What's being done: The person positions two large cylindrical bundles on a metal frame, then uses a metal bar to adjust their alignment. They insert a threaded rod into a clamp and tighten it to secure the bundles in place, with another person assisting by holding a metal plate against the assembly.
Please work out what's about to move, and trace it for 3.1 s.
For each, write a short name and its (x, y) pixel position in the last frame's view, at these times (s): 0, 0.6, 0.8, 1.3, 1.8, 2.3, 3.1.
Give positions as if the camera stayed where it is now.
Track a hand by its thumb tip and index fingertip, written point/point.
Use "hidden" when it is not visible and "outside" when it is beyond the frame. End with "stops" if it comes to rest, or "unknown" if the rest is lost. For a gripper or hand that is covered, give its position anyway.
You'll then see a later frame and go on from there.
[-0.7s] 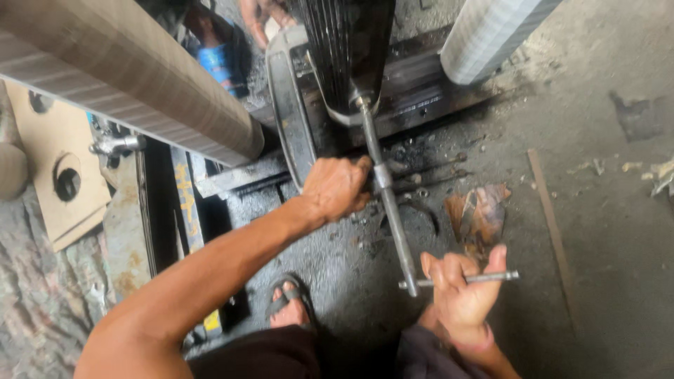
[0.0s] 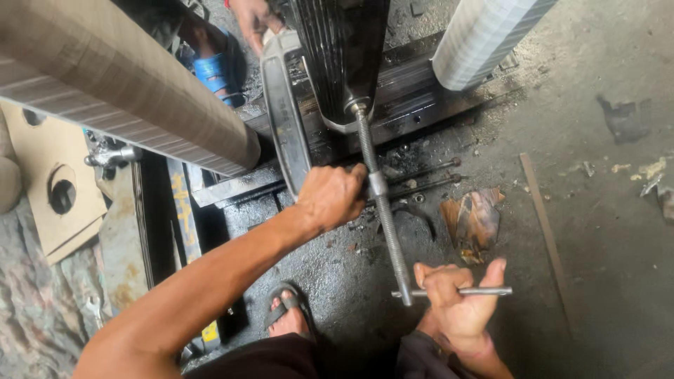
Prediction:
large metal C-clamp with threaded screw: (375, 182) (381, 176) (386, 173) (384, 174) (375, 181) (386, 173) (369, 176)
left hand: (346, 196)/(351, 179) (358, 194)/(359, 173) (370, 193)/(365, 170) (366, 196)/(363, 168) (351, 195)/(353, 176) (370, 194)/(365, 169) (355, 194)/(356, 170)
right hand: (505, 263)/(464, 292) (410, 246)/(420, 266) (360, 261)/(343, 296) (337, 336)/(346, 312) (468, 234)/(482, 254) (339, 244)/(327, 269) (332, 309)/(344, 305)

